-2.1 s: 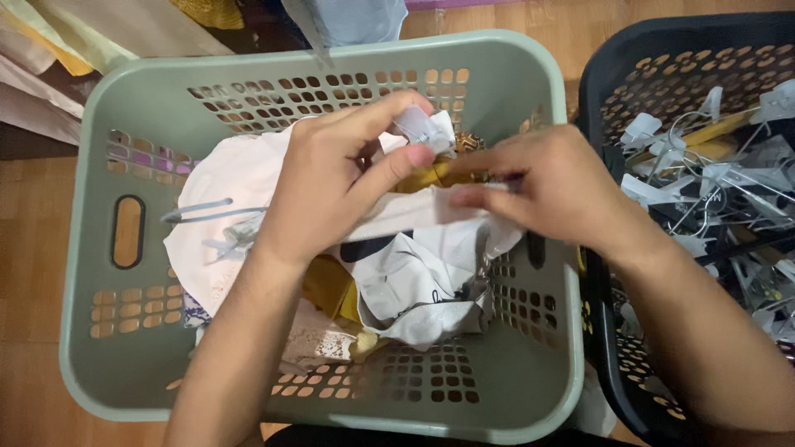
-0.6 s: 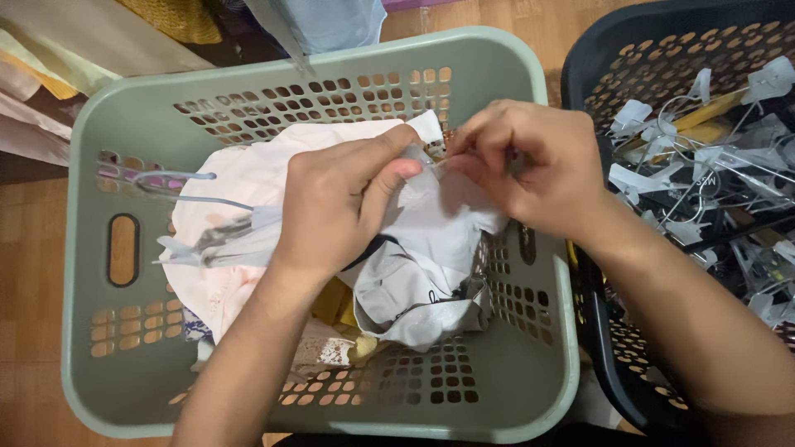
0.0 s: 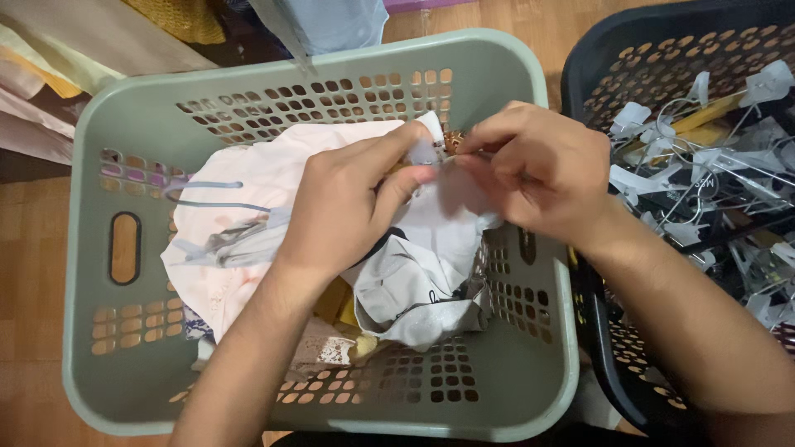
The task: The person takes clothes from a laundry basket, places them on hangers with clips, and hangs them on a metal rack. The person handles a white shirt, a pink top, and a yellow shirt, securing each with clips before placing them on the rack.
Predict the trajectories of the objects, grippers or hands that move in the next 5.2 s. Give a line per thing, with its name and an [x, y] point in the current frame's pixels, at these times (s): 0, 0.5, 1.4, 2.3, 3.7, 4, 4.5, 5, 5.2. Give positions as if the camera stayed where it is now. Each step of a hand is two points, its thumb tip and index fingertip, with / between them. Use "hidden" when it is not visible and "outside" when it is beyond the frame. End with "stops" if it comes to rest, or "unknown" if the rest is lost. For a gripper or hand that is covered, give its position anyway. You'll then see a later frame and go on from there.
white shirt with black cap print: [420, 263] [415, 255] [408, 217] [407, 224] hidden hidden hidden hidden hidden
clip hanger with translucent clips: [283, 216] [297, 186] [360, 81] [355, 151] hidden hidden hidden hidden hidden
left hand: [431, 174]/[420, 128] [417, 168]/[431, 71] [323, 102]/[313, 85] [354, 155]/[353, 140] unknown
right hand: [461, 160]/[512, 176] [431, 182]/[437, 112] [566, 54]/outside [487, 115]/[482, 78] unknown

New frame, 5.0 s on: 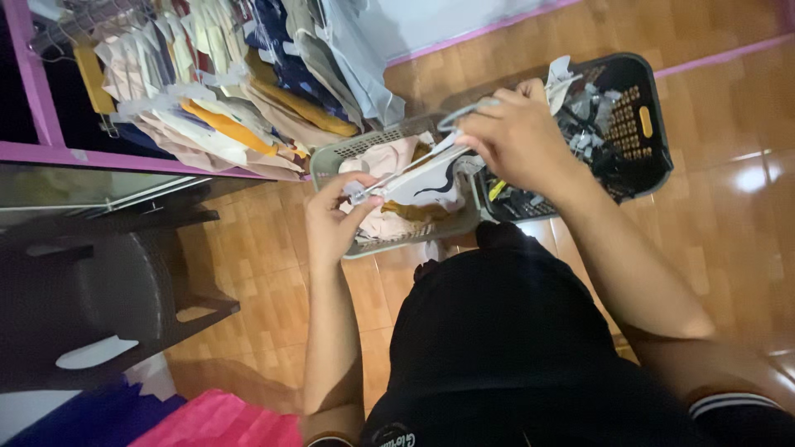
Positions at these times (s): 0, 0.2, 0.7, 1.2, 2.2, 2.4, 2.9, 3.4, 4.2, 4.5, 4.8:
white shirt with black cap print: [429, 181] [423, 162] [448, 185] [393, 105] outside outside outside outside outside outside [351, 53]
clip hanger with translucent clips: [450, 144] [455, 143] [443, 140] [416, 132] [382, 28] [375, 15] outside outside outside outside outside
left hand: [380, 199]/[370, 182] [402, 203]/[391, 177] [439, 178]/[446, 156] [405, 162]/[412, 140] [371, 18]/[370, 4] outside outside [322, 16]/outside [313, 16]/outside [307, 28]/outside [322, 35]/outside
right hand: [459, 144]/[464, 135] [470, 136]/[465, 126] [447, 131]/[444, 119] [390, 148]/[398, 90] [375, 48]/[368, 10] [354, 30]/outside [343, 32]/outside [323, 37]/outside outside outside [318, 2]/outside

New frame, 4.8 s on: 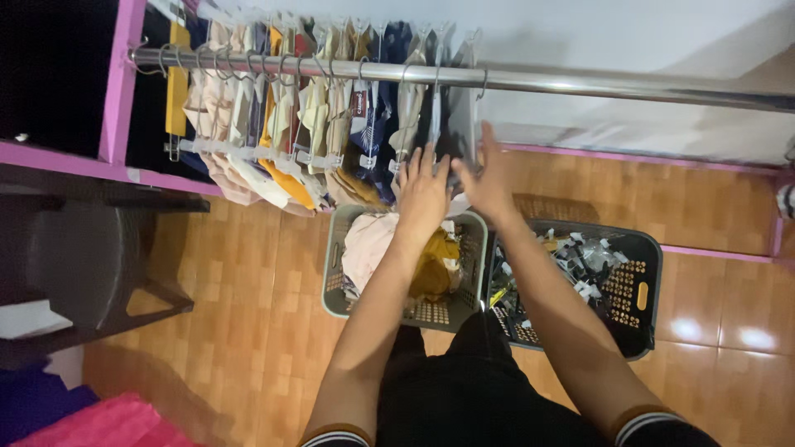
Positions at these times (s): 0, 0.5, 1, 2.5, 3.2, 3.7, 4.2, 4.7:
left hand: [449, 190]/[445, 156] [474, 294]/[482, 256] [489, 377]/[491, 364] [521, 265]/[520, 264] [535, 275]/[546, 265] [540, 265]/[544, 263] [542, 267]/[541, 266] [549, 266]/[554, 261]
right hand: [455, 163]/[486, 121] [476, 291]/[492, 256] [484, 373]/[486, 354] [550, 269]/[554, 266] [563, 288]/[564, 289] [564, 291]/[566, 283] [550, 293]/[549, 296] [565, 292]/[567, 291]

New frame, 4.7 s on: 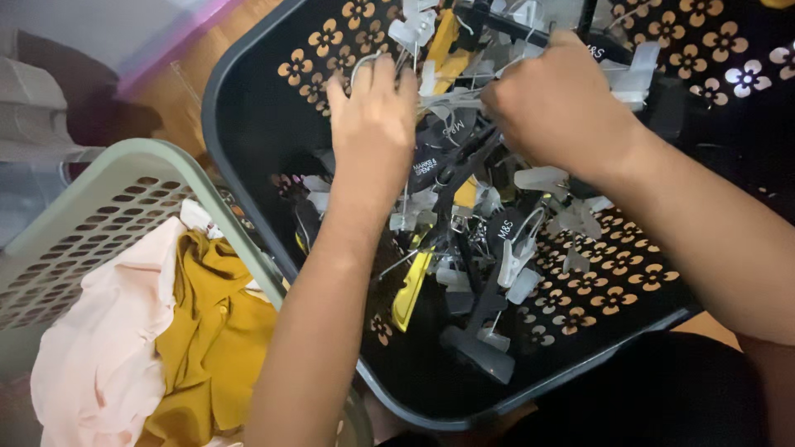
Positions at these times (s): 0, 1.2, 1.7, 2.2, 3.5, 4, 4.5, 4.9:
metal clip hanger with frosted clips: [522, 87] [522, 75] [504, 85] hidden [563, 36] [362, 290] [225, 370] [249, 330]
left hand: [407, 102]/[408, 74] [390, 117]/[375, 47] [387, 113]/[380, 63] [435, 148]/[447, 70] [446, 132]/[418, 66] [232, 340]/[193, 311] [140, 405]/[101, 393] [159, 401]/[123, 396]
right hand: [518, 126]/[518, 117] [492, 132]/[477, 106] [477, 160]/[457, 98] unknown

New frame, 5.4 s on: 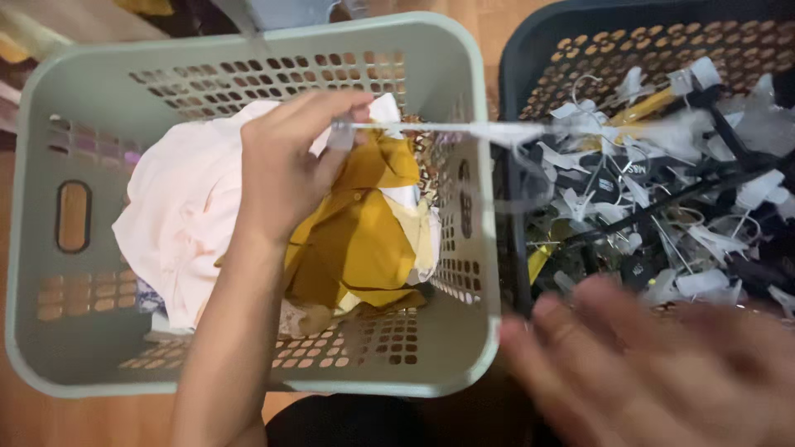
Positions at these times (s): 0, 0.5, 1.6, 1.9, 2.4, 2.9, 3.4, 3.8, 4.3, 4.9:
metal clip hanger with frosted clips: [503, 130] [447, 142] [401, 128] [462, 70] [482, 22] [577, 5] [596, 79] [574, 179] [604, 116] [622, 140]
pale pink top: [186, 211] [162, 204] [205, 184] [209, 190] [242, 161] [337, 183] [374, 224] [347, 267] [360, 248] [355, 257]
left hand: [350, 128]/[363, 98] [316, 120]/[289, 63] [181, 154]/[147, 131] [151, 144]/[99, 109] [141, 100]/[136, 79] [231, 76]/[195, 53] [358, 134]/[354, 118] [378, 164]/[369, 138] [369, 187]/[361, 156] [382, 196]/[374, 151]
right hand: [559, 339]/[504, 328] [315, 135]/[265, 74] [287, 159]/[249, 97] [323, 80]/[295, 52] [472, 106]/[463, 88] [556, 73]/[545, 22] [458, 103]/outside [435, 216]/[393, 137] [438, 154]/[414, 86] [430, 167]/[409, 123]

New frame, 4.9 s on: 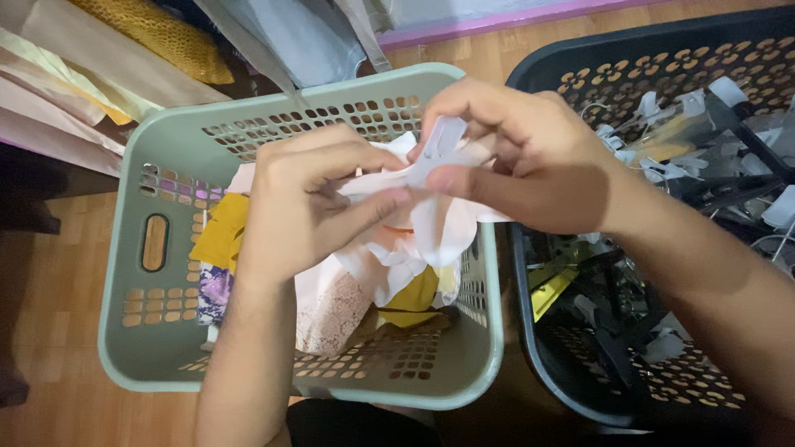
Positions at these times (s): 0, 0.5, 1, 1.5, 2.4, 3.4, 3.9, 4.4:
metal clip hanger with frosted clips: [596, 147] [611, 181] [605, 159] [615, 145] [536, 158] [305, 90] [354, 114] [332, 194]
pale pink top: [379, 242] [377, 255] [375, 241] [374, 244] [361, 247] [354, 192] [364, 198] [398, 218]
left hand: [402, 197]/[396, 161] [410, 198]/[400, 171] [405, 197]/[392, 170] [405, 196]/[397, 180] [384, 176]/[382, 110] [164, 152]/[124, 116] [238, 136]/[177, 122] [471, 142]/[461, 92]
right hand: [440, 172]/[424, 138] [441, 203]/[424, 158] [444, 177]/[424, 126] [445, 160]/[428, 132] [395, 234]/[401, 173] [537, 80]/[520, 55] [503, 64]/[486, 64] [473, 156]/[455, 132]

